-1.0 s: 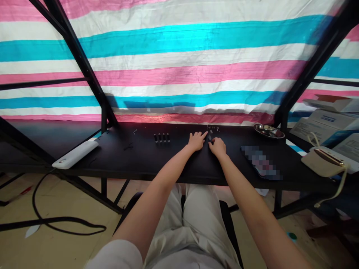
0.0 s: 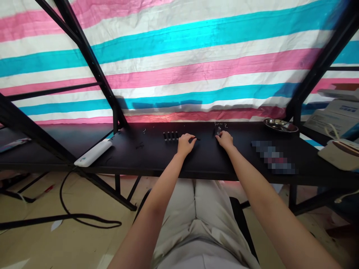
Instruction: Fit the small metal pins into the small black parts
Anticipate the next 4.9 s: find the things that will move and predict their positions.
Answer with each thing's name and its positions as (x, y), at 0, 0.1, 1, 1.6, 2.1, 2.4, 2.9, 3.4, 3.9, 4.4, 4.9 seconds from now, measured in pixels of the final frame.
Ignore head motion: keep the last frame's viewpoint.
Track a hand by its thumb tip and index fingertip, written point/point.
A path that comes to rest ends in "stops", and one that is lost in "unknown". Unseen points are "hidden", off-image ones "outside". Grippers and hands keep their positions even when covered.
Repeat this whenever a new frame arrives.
small black tube part: (193, 140) (193, 140) (198, 139) (198, 138) (198, 141) (199, 141) (199, 141) (200, 142) (197, 133) (183, 134) (182, 135)
small metal pin: (218, 134) (217, 134) (206, 139) (205, 139) (204, 140) (204, 141) (204, 141) (204, 142) (198, 137) (184, 138) (182, 138)
left hand: (195, 139)/(195, 138) (195, 139)/(195, 138) (196, 138)/(195, 138) (197, 138)/(197, 137) (200, 141)/(200, 139) (200, 142)/(200, 139) (201, 143)/(201, 140) (201, 144)/(202, 142) (196, 133)/(196, 133) (187, 132)/(184, 132) (181, 132)/(182, 133)
right hand: (217, 136)/(219, 135) (217, 136)/(219, 135) (209, 142)/(208, 142) (208, 142)/(208, 142) (208, 141)/(208, 142) (206, 141)/(206, 143) (205, 142)/(207, 144) (205, 143)/(207, 145) (204, 141)/(202, 139) stops

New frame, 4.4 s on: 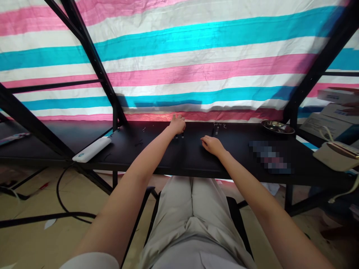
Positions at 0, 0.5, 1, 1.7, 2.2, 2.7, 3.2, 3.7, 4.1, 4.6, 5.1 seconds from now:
small black tube part: (214, 130) (214, 130) (214, 130) (214, 130) (214, 130) (213, 131) (205, 136) (198, 138) stops
small metal pin: (218, 129) (218, 129) (218, 129) (218, 129) (218, 129) (216, 130) (207, 137) (200, 139) stops
left hand: (186, 131)/(183, 131) (180, 131)/(181, 131) (180, 133)/(181, 131) (180, 135)/(183, 130) (200, 135)/(202, 134) (195, 140)/(198, 139) (195, 140)/(198, 137) (195, 141)/(198, 136) (193, 137)/(194, 135) (195, 137)/(195, 136) (196, 139)/(196, 137)
right hand: (203, 141)/(201, 141) (203, 141)/(201, 141) (203, 142)/(201, 141) (203, 141)/(202, 141) (215, 138)/(220, 136) (210, 134)/(215, 133) (204, 138)/(206, 139) (199, 141)/(199, 141) (200, 138)/(200, 139) (202, 139)/(202, 140) (199, 139)/(199, 137)

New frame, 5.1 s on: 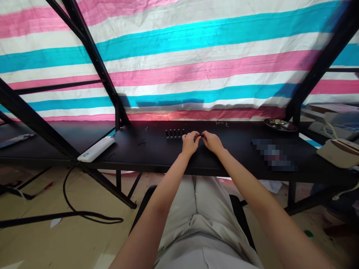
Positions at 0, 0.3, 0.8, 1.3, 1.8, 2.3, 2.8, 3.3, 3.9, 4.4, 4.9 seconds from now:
small black tube part: (200, 135) (198, 132) (189, 133) (189, 132) (189, 132) (189, 132) (189, 132) (189, 132) (189, 132) (188, 132) (195, 134)
small metal pin: (202, 135) (198, 136) (188, 136) (189, 136) (189, 136) (189, 136) (189, 136) (189, 136) (189, 136) (188, 136) (197, 136)
left hand: (199, 137)/(199, 135) (181, 130)/(184, 129) (177, 130)/(181, 129) (189, 132)/(191, 130) (204, 145)/(204, 140) (204, 145)/(204, 139) (204, 145)/(204, 139) (203, 143)/(204, 139) (177, 130)/(182, 131) (178, 130)/(183, 131) (196, 134)/(195, 131)
right hand: (202, 138)/(201, 136) (196, 135)/(198, 136) (187, 136)/(188, 135) (197, 139)/(199, 137) (210, 143)/(212, 138) (210, 143)/(212, 138) unknown

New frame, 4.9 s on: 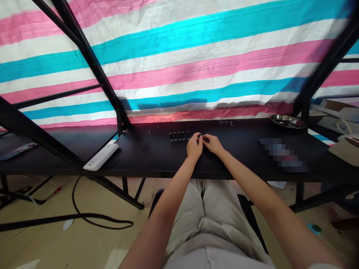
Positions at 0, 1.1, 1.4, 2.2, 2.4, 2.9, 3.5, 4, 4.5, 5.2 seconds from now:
small black tube part: (188, 134) (188, 134) (188, 134) (188, 134) (188, 134) (188, 134) (188, 134) (188, 134) (191, 133) (206, 130)
small metal pin: (188, 138) (188, 138) (188, 138) (188, 138) (188, 138) (188, 138) (188, 138) (188, 138) (192, 136) (210, 130)
small black tube part: (201, 137) (200, 136) (211, 131) (219, 129) stops
small metal pin: (203, 139) (204, 137) (222, 131) stops
left hand: (202, 137)/(201, 133) (202, 134)/(200, 134) (214, 131)/(213, 131) (220, 131)/(218, 131) (220, 131)/(218, 131) (220, 132)/(217, 130) (192, 130)/(194, 124) (188, 134)/(191, 130) (192, 131)/(192, 132) (207, 131)/(205, 130)
right hand: (201, 140)/(201, 141) (205, 139)/(205, 140) (222, 134)/(221, 134) (222, 133)/(222, 132) (222, 133)/(222, 131) (221, 133)/(222, 131) (222, 141)/(223, 140) (223, 142)/(222, 141) (222, 141)/(221, 141) (214, 127)/(213, 133)

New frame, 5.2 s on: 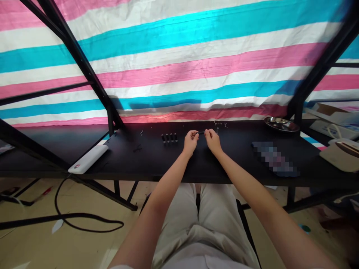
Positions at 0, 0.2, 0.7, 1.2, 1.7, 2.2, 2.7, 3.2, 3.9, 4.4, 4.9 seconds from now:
small black tube part: (199, 133) (198, 134) (198, 134) (196, 135) (195, 135) (196, 136) (194, 137) (205, 135) (212, 132) stops
small metal pin: (203, 133) (203, 134) (203, 134) (201, 134) (199, 135) (200, 137) (199, 139) (219, 138) stops
left hand: (199, 134)/(198, 133) (202, 135)/(200, 134) (201, 134)/(199, 133) (197, 132)/(197, 136) (196, 132)/(195, 137) (199, 133)/(198, 136) (197, 133)/(195, 134) (209, 137)/(207, 137) (214, 136)/(212, 136) (214, 141)/(209, 138) (175, 137)/(178, 132)
right hand: (206, 131)/(205, 136) (206, 132)/(205, 137) (205, 133)/(205, 137) (203, 135)/(202, 137) (201, 137)/(201, 135) (201, 137)/(200, 137) (200, 142)/(200, 142) (219, 139)/(220, 140) (216, 137)/(217, 138) (217, 140)/(219, 140) (199, 137)/(198, 137)

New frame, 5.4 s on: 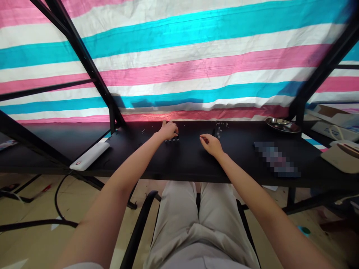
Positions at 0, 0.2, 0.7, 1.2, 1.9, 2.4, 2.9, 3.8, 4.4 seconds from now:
small black tube part: (177, 134) (186, 133) (198, 134) (195, 134) (193, 134) (203, 136) (212, 137) stops
small metal pin: (178, 138) (187, 137) (203, 135) (201, 135) (199, 136) (217, 139) (218, 139) (218, 139) hidden
left hand: (178, 136)/(177, 136) (186, 133)/(185, 133) (198, 133)/(198, 133) (197, 133)/(196, 134) (193, 132)/(193, 133) (206, 136)/(205, 136) (214, 139)/(213, 139) (206, 134)/(203, 131) (174, 136)/(173, 131)
right hand: (201, 139)/(200, 137) (201, 139)/(200, 136) (206, 134)/(205, 139) (203, 136)/(203, 139) (201, 139)/(201, 138) (217, 141)/(217, 141) (219, 140)/(220, 140) (218, 138)/(223, 139) (216, 137)/(219, 141)

